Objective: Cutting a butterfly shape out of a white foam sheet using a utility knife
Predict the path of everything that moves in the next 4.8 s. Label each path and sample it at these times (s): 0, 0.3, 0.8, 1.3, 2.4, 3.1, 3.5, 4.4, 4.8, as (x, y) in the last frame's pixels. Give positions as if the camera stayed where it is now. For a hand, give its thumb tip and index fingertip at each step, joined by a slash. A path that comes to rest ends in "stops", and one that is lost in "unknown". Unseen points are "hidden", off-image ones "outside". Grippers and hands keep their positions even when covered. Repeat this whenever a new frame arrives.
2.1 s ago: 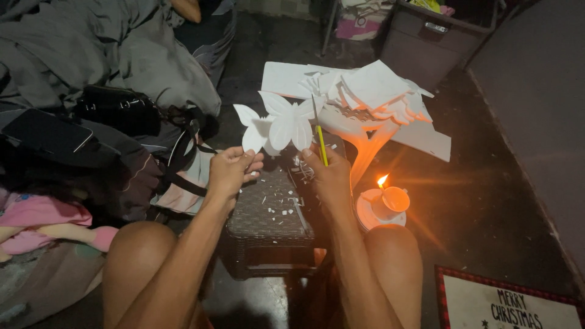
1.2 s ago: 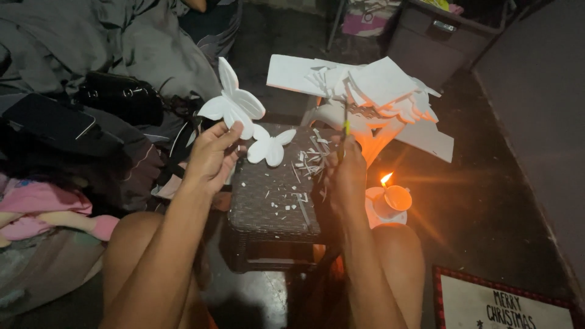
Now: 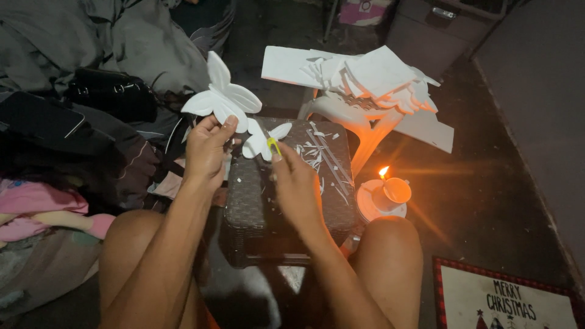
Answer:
large carved white foam butterfly: (222, 98) (226, 101) (229, 101) (233, 102) (242, 107) (246, 109) (245, 108) (254, 114) (266, 132)
yellow utility knife: (272, 144) (274, 152) (271, 153) (271, 152) (274, 151) (276, 151) (276, 151) (308, 147) (311, 145)
left hand: (233, 117)/(230, 118) (239, 118)/(235, 119) (240, 121)/(236, 118) (246, 121)/(240, 116) (252, 123)/(248, 119) (253, 125)/(249, 121) (252, 126)/(248, 121) (255, 129)/(253, 126) (262, 145)/(253, 139)
right hand: (279, 158)/(276, 148) (285, 153)/(273, 150) (281, 154)/(263, 150) (282, 154)/(261, 150) (283, 151)/(263, 147) (286, 152)/(267, 148) (285, 152)/(266, 148) (316, 145)/(303, 138) (310, 163)/(310, 155)

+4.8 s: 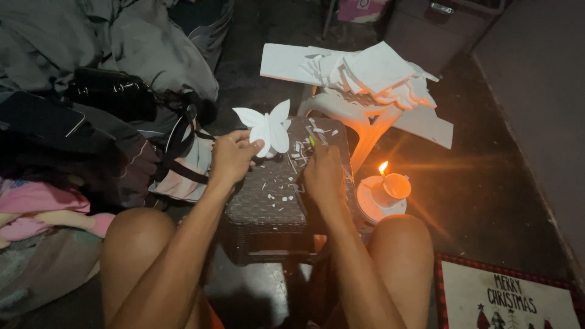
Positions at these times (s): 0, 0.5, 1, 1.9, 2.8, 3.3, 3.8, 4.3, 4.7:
yellow utility knife: (312, 141) (304, 145) (299, 149) (298, 160) stops
left hand: (262, 141)/(254, 136) (268, 142)/(260, 135) (264, 148)/(257, 138) (242, 133)/(246, 121) (276, 141)/(276, 130) (279, 146)/(284, 147) (259, 138)/(261, 150) (261, 138)/(260, 138) (248, 131)/(251, 132)
right hand: (311, 160)/(311, 152) (308, 159)/(306, 154) (309, 161)/(308, 157) (332, 131)/(332, 154) (291, 144)/(289, 156) (287, 148)/(294, 171) (279, 153)/(280, 140) (309, 141)/(307, 155) (312, 149)/(312, 155)

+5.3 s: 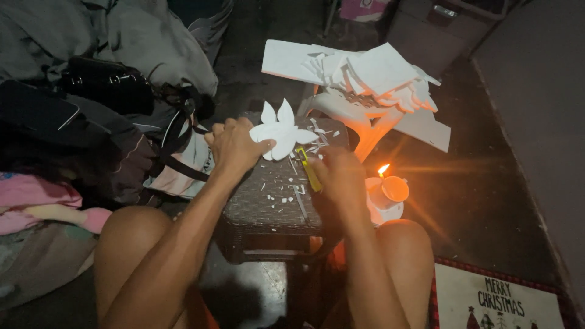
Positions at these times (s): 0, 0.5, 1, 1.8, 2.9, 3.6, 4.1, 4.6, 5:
large carved white foam butterfly: (283, 133) (263, 107) (285, 119) (367, 112) (333, 126) (329, 107) (354, 111) (338, 116) (335, 115)
small carved white foam butterfly: (271, 121) (247, 104) (261, 119) (342, 118) (308, 137) (294, 122) (326, 126) (311, 129) (307, 128)
yellow utility knife: (306, 164) (329, 141) (330, 133) (402, 133) (381, 137) (438, 125) (478, 114) (446, 92) (447, 94)
left hand: (271, 143)/(249, 133) (255, 124)/(244, 123) (278, 140)/(268, 140) (292, 193)/(301, 199) (296, 146)/(285, 145) (289, 132)/(283, 140) (320, 149)/(321, 148) (301, 154)/(302, 153) (298, 153)/(297, 154)
right hand: (313, 162)/(320, 155) (324, 169)/(328, 164) (304, 140)/(304, 135) (366, 133)/(371, 142) (328, 148)/(334, 148) (393, 137)/(391, 139) (449, 134)/(455, 137) (416, 117)/(427, 125) (423, 119)/(432, 127)

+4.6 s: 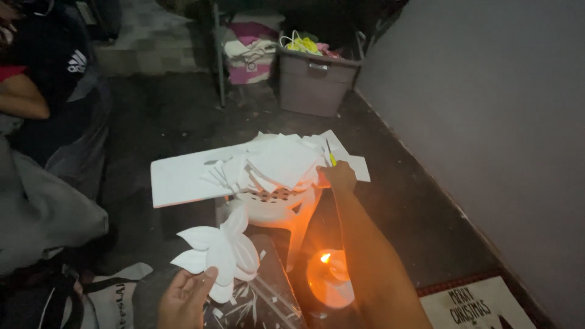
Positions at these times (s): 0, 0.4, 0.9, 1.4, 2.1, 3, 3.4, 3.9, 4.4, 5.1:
large carved white foam butterfly: (224, 247) (220, 244) (211, 225) (201, 164) (176, 160) (176, 166) stops
small carved white foam butterfly: (201, 263) (197, 262) (190, 243) (183, 179) (168, 172) (163, 176) stops
plain white foam butterfly: (329, 146) (326, 151) (355, 129) (268, 141) (268, 171) (259, 174) (206, 218) (140, 274) (148, 302) (159, 288)
yellow utility knife: (332, 158) (334, 158) (360, 135) (292, 150) (296, 182) (286, 183) (230, 266) (250, 248) (207, 275) (268, 237)
left hand: (208, 277)/(210, 271) (204, 275)/(205, 273) (202, 250)/(207, 246) (195, 181)/(186, 181) (167, 172)/(164, 178) (150, 170)/(146, 166) (204, 238)/(209, 238) (130, 291)/(137, 283) (140, 326)/(151, 303) (140, 314)/(141, 295)
right hand: (320, 170)/(334, 172) (327, 169)/(338, 172) (347, 137)/(354, 145) (281, 148)/(278, 159) (288, 189)/(280, 186) (278, 183)/(267, 188) (232, 236)/(219, 234) (220, 266)/(224, 277) (178, 303)/(174, 278) (235, 260)/(232, 240)

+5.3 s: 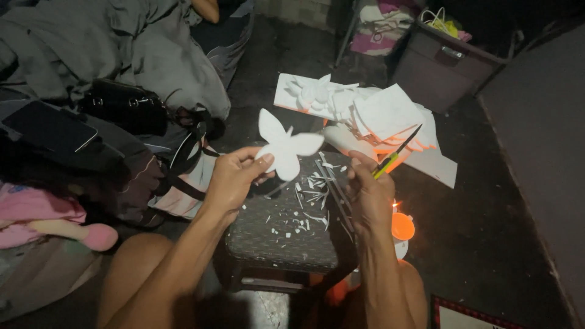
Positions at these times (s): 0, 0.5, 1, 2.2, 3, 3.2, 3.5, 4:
plain white foam butterfly: (285, 147) (278, 144) (297, 157) (275, 138) (296, 162) (293, 173) (292, 171) (288, 168)
yellow utility knife: (391, 158) (365, 155) (334, 163) (355, 166) (367, 160) (360, 161) (360, 160) (355, 161)
left hand: (270, 157)/(270, 152) (270, 156)/(269, 152) (281, 169)/(282, 163) (260, 153)/(255, 150) (288, 173)/(283, 162) (268, 154)/(279, 158) (278, 167)/(286, 167) (274, 161)/(277, 157)
right hand: (355, 163)/(354, 154) (330, 171)/(331, 159) (310, 164)/(305, 189) (315, 178)/(323, 162) (329, 162)/(329, 161) (320, 166)/(321, 161) stops

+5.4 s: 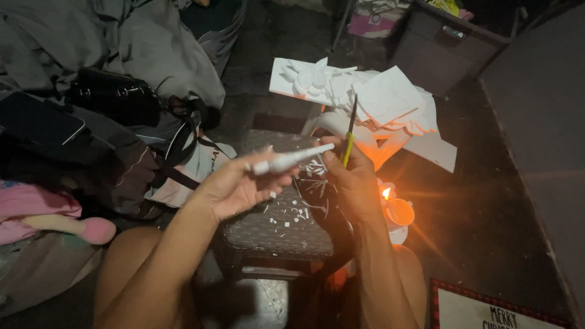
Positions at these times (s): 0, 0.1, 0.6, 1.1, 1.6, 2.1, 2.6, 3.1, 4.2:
plain white foam butterfly: (288, 160) (288, 164) (286, 152) (289, 158) (299, 167) (284, 160) (266, 159) (255, 150) (248, 149)
yellow utility knife: (349, 143) (346, 139) (348, 141) (350, 144) (351, 142) (345, 144) (338, 145) (308, 142) (294, 141)
left hand: (268, 150)/(284, 157) (274, 164)/(282, 157) (286, 165)/(280, 154) (270, 157)/(271, 155) (278, 173)/(284, 159) (282, 172)/(271, 158) (271, 160)/(266, 148) (262, 149)/(255, 141) (264, 146)/(253, 136)
right hand: (326, 154)/(328, 139) (324, 152)/(325, 137) (313, 146)/(316, 138) (315, 153)/(319, 143) (317, 151)/(317, 134) (307, 154)/(310, 146) (315, 157)/(328, 140) (317, 157)/(310, 145) (297, 161)/(297, 141)

